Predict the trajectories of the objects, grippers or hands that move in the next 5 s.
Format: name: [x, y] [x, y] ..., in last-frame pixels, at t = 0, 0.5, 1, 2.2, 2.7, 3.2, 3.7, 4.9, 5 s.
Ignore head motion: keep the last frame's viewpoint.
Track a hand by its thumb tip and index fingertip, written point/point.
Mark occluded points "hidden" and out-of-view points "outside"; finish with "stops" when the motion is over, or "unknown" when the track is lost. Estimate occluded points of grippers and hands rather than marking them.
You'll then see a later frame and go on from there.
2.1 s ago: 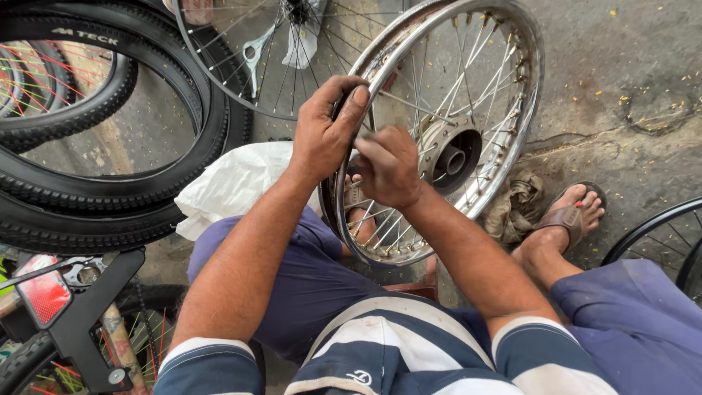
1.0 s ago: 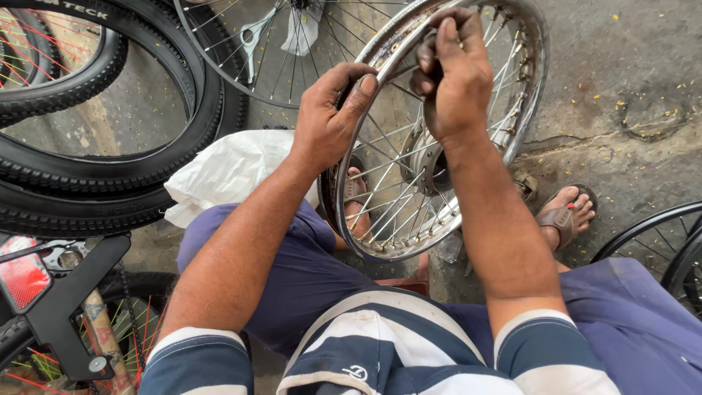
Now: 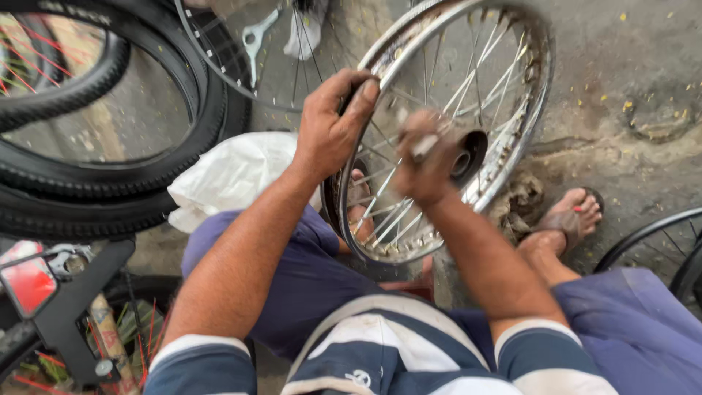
small metal spoke wrench: [417, 137] [419, 80] [415, 93] [418, 74] [424, 80] [420, 107] [388, 108] [422, 74] [422, 93]
right hand: [398, 125]/[399, 128] [456, 33]/[443, 41] [450, 57]/[440, 57] [456, 28]/[446, 32] [471, 51]/[452, 53] [428, 108]/[427, 98] [375, 132]/[378, 125] [467, 30]/[453, 35] [459, 57]/[448, 61]

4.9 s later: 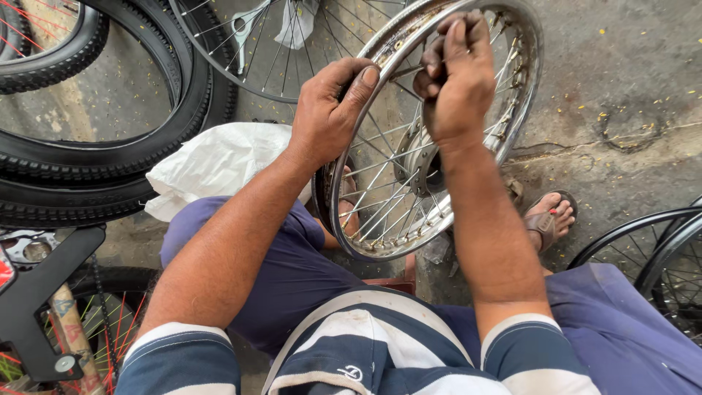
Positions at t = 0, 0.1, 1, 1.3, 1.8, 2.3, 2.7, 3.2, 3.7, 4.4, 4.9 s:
chrome spoked wheel: [426, 129] [426, 129] [519, 220] [499, 199] [439, 148] [429, 130] [427, 129] [436, 126] [440, 128] stops
small metal spoke wrench: [417, 69] [417, 87] hidden hidden [461, 111] [443, 80] [403, 83] [389, 134] [389, 86] [395, 115] [389, 85]
left hand: [373, 73]/[373, 66] [373, 73]/[371, 69] [449, 287]/[461, 222] [445, 251]/[464, 193] [395, 112]/[380, 87] [357, 83]/[354, 82] [353, 94]/[350, 85] [350, 93]/[350, 86] [356, 92]/[353, 84] [350, 83]/[354, 81] [352, 84]/[355, 80]
right hand: [464, 27]/[450, 32] [455, 54]/[444, 57] [644, 171]/[604, 175] [579, 164]/[561, 158] [493, 85]/[479, 71] [442, 73]/[431, 52] [433, 37]/[413, 31] [388, 112]/[382, 108] [423, 47]/[408, 45] [413, 96]/[392, 98] [413, 48]/[402, 42]

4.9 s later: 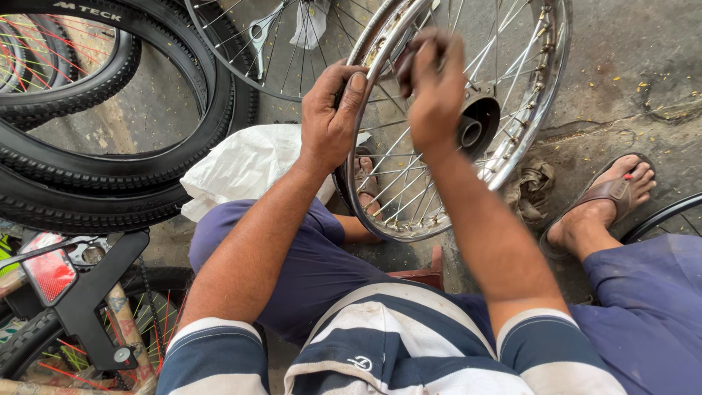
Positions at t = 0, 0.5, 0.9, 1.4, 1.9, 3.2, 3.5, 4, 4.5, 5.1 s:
small metal spoke wrench: [399, 74] [408, 67] [404, 72] [399, 78] [409, 69] [412, 69] [396, 116] [410, 70] [423, 79] [403, 120]
right hand: [421, 34]/[410, 29] [442, 10]/[426, 5] [361, 119]/[359, 110] [430, 41]/[413, 40] [445, 16]/[431, 13] [454, 17]/[435, 19] [385, 92]/[381, 81] [448, 14]/[429, 12] [449, 48]/[438, 39] [379, 105]/[381, 96]

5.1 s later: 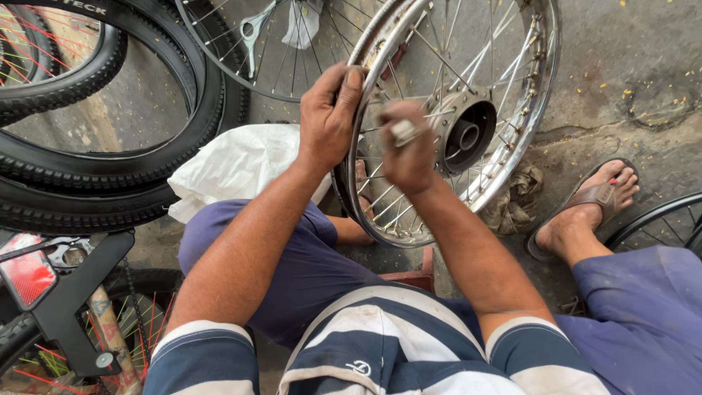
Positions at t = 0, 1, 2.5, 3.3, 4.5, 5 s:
small metal spoke wrench: [397, 123] [404, 72] [417, 73] [409, 72] hidden hidden
left hand: [359, 70]/[368, 71] [362, 70]/[371, 70] [358, 71]/[368, 73] [360, 69]/[371, 70] [367, 56]/[359, 72] [373, 98]/[371, 43]
right hand: [373, 108]/[375, 99] [435, 18]/[418, 14] [452, 41]/[438, 25] [447, 18]/[429, 10] [380, 121]/[395, 102] [403, 100]/[409, 75]

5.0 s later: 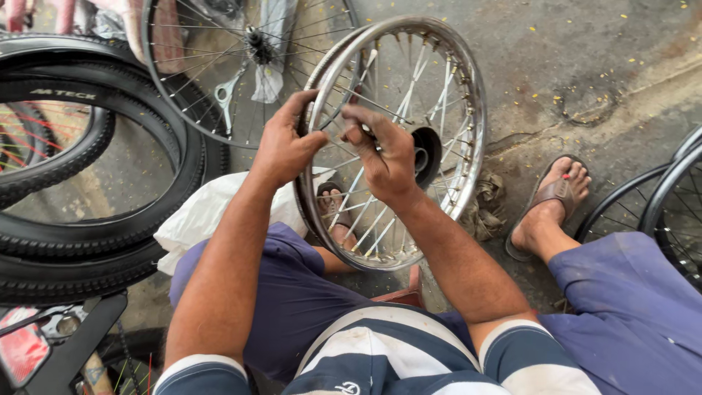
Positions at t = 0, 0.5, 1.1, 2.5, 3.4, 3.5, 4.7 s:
small metal spoke wrench: hidden [378, 111] [378, 85] [383, 87] [377, 91] [377, 93] [377, 115]
left hand: [328, 133]/[319, 90] [336, 127]/[320, 89] [340, 142]/[327, 96] [330, 121]/[329, 96] [328, 121]/[332, 99] stops
right hand: [349, 131]/[350, 110] [373, 99]/[370, 86] [389, 53]/[382, 55] [389, 72]/[387, 60] [378, 73]/[372, 70] [335, 140]/[337, 134] [363, 101]/[363, 100]

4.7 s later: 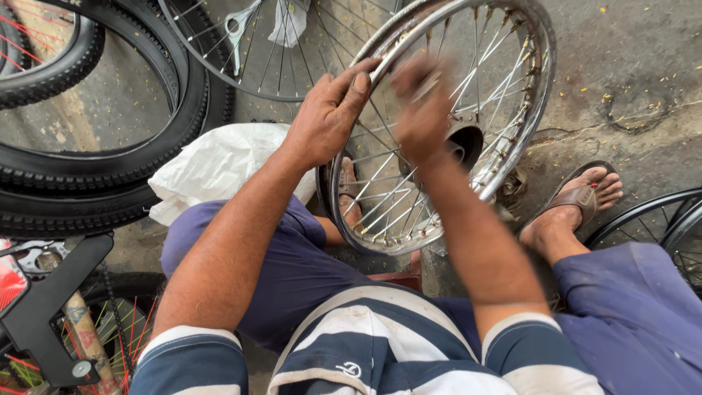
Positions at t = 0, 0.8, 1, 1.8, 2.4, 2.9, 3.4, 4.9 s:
chrome spoked wheel: [439, 125] [446, 123] [442, 124] [440, 124] [439, 123] [439, 123] [439, 123] [455, 155]
small metal spoke wrench: [423, 88] [394, 83] [438, 81] [440, 61] [440, 63] [443, 57] [443, 62] [479, 130]
left hand: [366, 81]/[377, 58] [371, 77]/[382, 57] [372, 81]/[384, 59] [372, 82]/[383, 61] [371, 83]/[384, 62] [370, 81]/[381, 61] [373, 81]/[385, 62] [427, 162]/[404, 63]
right hand: [410, 68]/[410, 66] [378, 115]/[385, 110] [448, 70]/[446, 62] [454, 44]/[445, 44] [455, 48]/[444, 49] [459, 38]/[450, 37] [464, 45]/[453, 45] [461, 109]/[465, 108]

